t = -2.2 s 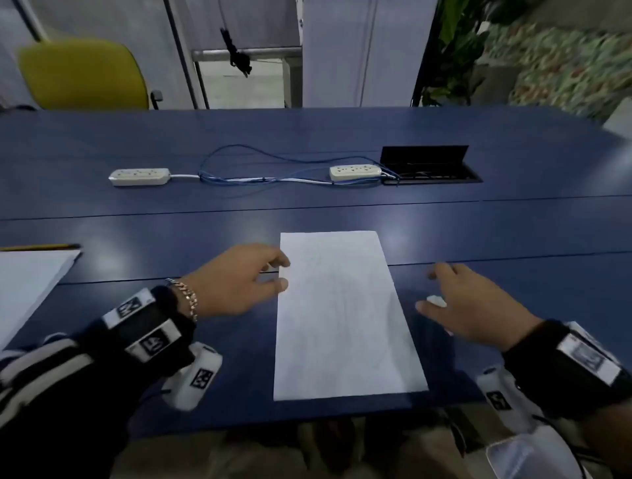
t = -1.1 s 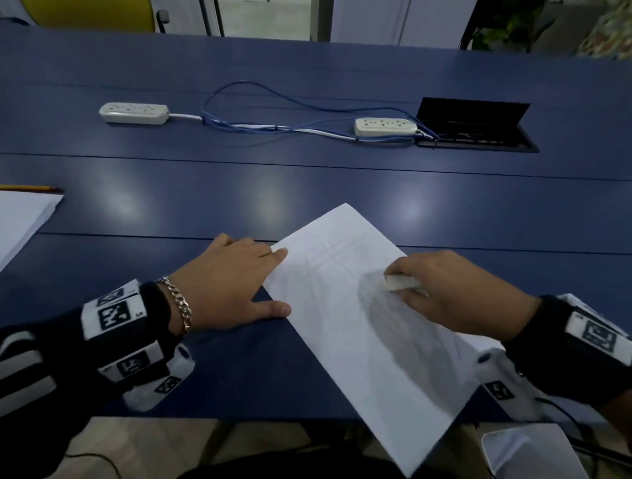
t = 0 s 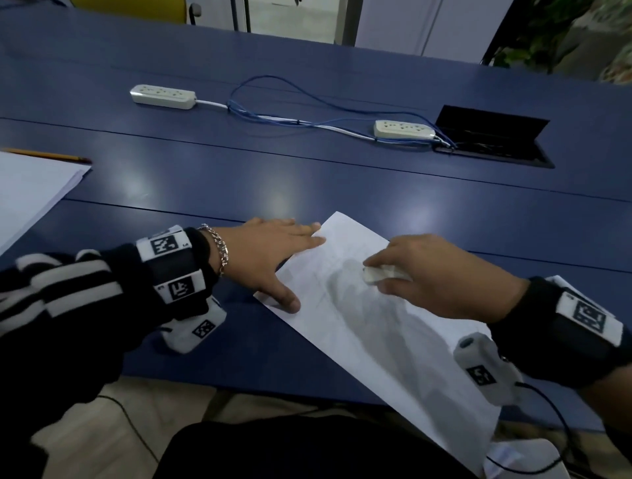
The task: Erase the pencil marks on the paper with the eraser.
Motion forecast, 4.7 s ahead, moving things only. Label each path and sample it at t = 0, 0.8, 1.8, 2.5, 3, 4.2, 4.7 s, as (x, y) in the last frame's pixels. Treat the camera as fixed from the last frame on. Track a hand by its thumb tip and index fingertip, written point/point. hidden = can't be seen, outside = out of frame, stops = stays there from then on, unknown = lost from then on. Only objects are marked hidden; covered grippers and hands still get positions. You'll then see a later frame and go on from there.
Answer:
white paper sheet with pencil marks: (383, 328) (359, 297) stops
white eraser: (381, 274) (339, 250) (353, 239) (350, 242) (321, 272) (330, 278) (334, 267)
left hand: (301, 308)/(323, 238) (298, 315)/(325, 228) (301, 314)/(326, 225) (297, 319)/(328, 224) (299, 319)/(329, 225) (290, 323)/(327, 233) (290, 324)/(327, 233)
right hand: (378, 284)/(364, 269) (331, 259)/(330, 247) (344, 247)/(350, 235) (342, 250)/(348, 242) (318, 282)/(318, 275) (320, 289)/(323, 279) (328, 276)/(331, 268)

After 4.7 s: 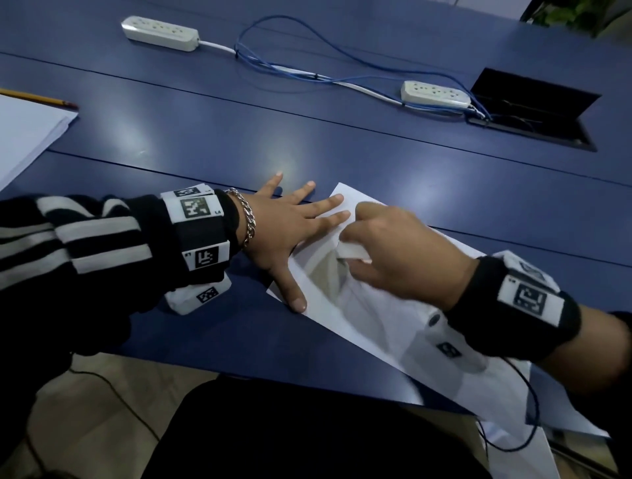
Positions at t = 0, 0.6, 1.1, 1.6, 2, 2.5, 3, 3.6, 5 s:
white paper sheet with pencil marks: (401, 298) (401, 298) (401, 330) (395, 330) stops
white eraser: (354, 251) (351, 267) (405, 274) (354, 270) (348, 296) (350, 287) (384, 256) (348, 294) (393, 231)
left hand: (302, 310)/(344, 210) (303, 311)/(345, 209) (316, 308)/(350, 219) (300, 324)/(351, 216) (300, 326)/(349, 216) (300, 326)/(351, 215) (311, 310)/(350, 213) (307, 320)/(349, 213) (316, 300)/(349, 204)
right hand: (346, 261)/(349, 252) (345, 279)/(343, 270) (398, 288)/(391, 270) (342, 286)/(345, 271) (347, 309)/(346, 299) (349, 294)/(349, 286) (374, 263)/(370, 246) (343, 311)/(342, 296) (383, 241)/(381, 227)

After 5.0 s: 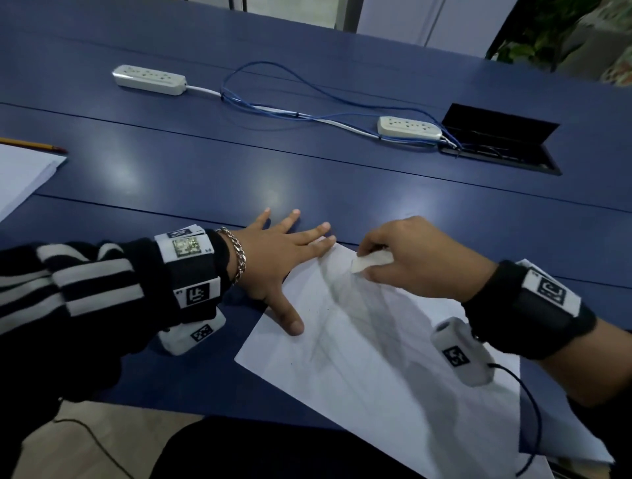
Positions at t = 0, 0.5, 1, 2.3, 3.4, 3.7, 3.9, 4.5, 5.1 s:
white paper sheet with pencil marks: (382, 356) (382, 356) (382, 356) (382, 356) (382, 356) (372, 375) stops
white eraser: (372, 261) (356, 258) (378, 268) (345, 305) (387, 305) (382, 304) (360, 278) (339, 314) (351, 307)
left hand: (300, 333)/(331, 236) (301, 336)/(330, 235) (301, 332)/(333, 234) (279, 377)/(328, 261) (281, 376)/(327, 263) (296, 361)/(340, 251) (294, 364)/(337, 246) stops
right hand: (363, 272)/(361, 258) (353, 268)/(354, 262) (368, 278)/(365, 268) (342, 312)/(341, 303) (377, 316)/(369, 294) (374, 317)/(364, 296) (347, 288)/(344, 266) (333, 327)/(334, 318) (345, 325)/(346, 316)

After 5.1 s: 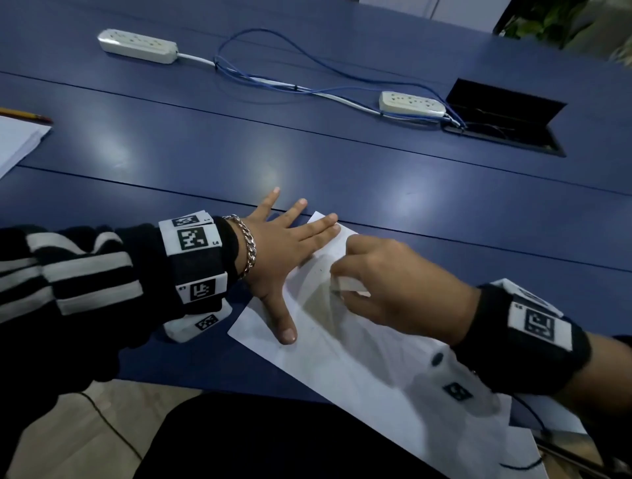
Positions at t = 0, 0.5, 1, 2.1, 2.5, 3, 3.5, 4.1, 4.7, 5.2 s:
white paper sheet with pencil marks: (368, 341) (368, 341) (368, 341) (368, 341) (368, 341) (368, 341) (375, 355) (371, 348) stops
white eraser: (350, 284) (367, 242) (389, 283) (335, 343) (349, 324) (398, 279) (367, 276) (346, 314) (362, 273) (335, 309)
left hand: (293, 343)/(335, 222) (294, 341)/(335, 222) (294, 336)/(339, 223) (293, 344)/(339, 242) (293, 345)/(339, 242) (294, 347)/(341, 245) (304, 349)/(348, 236) stops
right hand: (343, 302)/(344, 293) (361, 253)/(364, 247) (380, 299)/(374, 278) (342, 361)/(341, 352) (348, 336)/(347, 328) (391, 293)/(383, 272) (358, 291)/(353, 267) (352, 330)/(355, 323) (360, 285)/(366, 275) (329, 314)/(332, 309)

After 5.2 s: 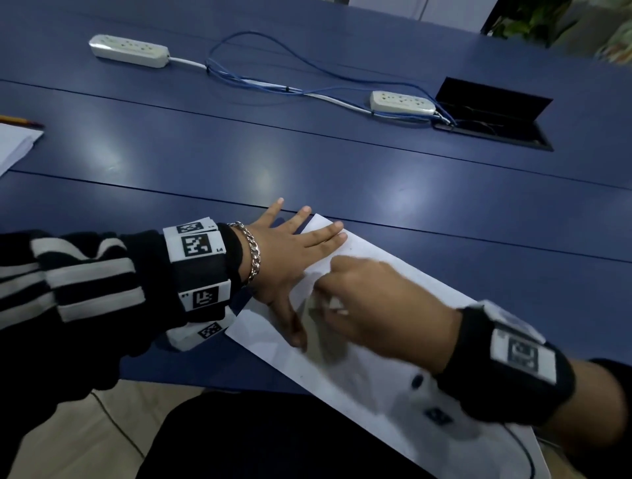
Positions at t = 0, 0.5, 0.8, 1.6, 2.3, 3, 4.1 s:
white paper sheet with pencil marks: (368, 342) (370, 316) (378, 319) (351, 309) stops
white eraser: (331, 303) (437, 268) (444, 286) (410, 250) (404, 254) (400, 269) (378, 234)
left hand: (300, 347)/(341, 231) (299, 280)/(354, 189) (323, 234)/(368, 218) (359, 318)/(385, 222) (362, 321)/(385, 221) (360, 323)/(384, 223) (334, 316)/(354, 214)
right hand: (325, 308)/(328, 304) (420, 278)/(420, 270) (430, 291)/(446, 290) (399, 255)/(403, 242) (397, 258)/(400, 250) (396, 275)/(398, 269) (368, 244)/(364, 227)

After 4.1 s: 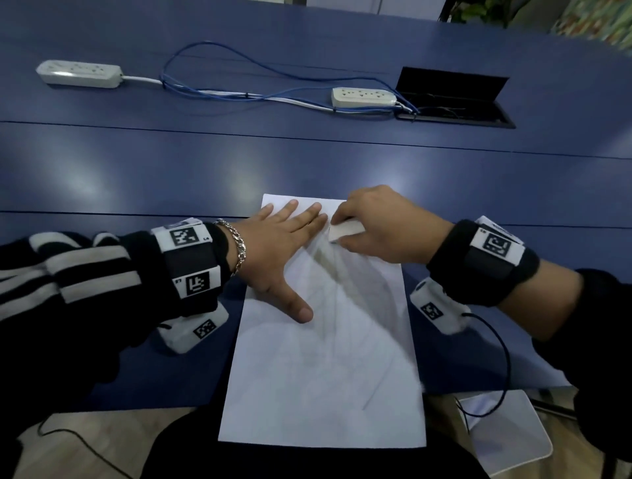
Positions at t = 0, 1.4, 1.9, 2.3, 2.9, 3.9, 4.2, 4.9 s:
white paper sheet with pencil marks: (325, 307) (325, 307) (325, 307) (325, 307) (325, 307) (325, 307) (327, 311) (346, 297)
white eraser: (347, 230) (346, 232) (348, 260) (347, 273) (352, 238) (354, 248) (400, 236) (369, 251)
left hand: (311, 318)/(323, 214) (325, 317)/(330, 212) (327, 317)/(329, 212) (326, 319)/(328, 212) (327, 317)/(331, 212) (328, 316)/(328, 209) (316, 234)/(316, 183) (300, 320)/(324, 226)
right hand: (337, 241)/(333, 225) (338, 245)/(331, 230) (343, 275)/(340, 270) (345, 292)/(345, 288) (351, 254)/(341, 242) (348, 258)/(350, 249) (385, 243)/(387, 230) (357, 262)/(353, 246)

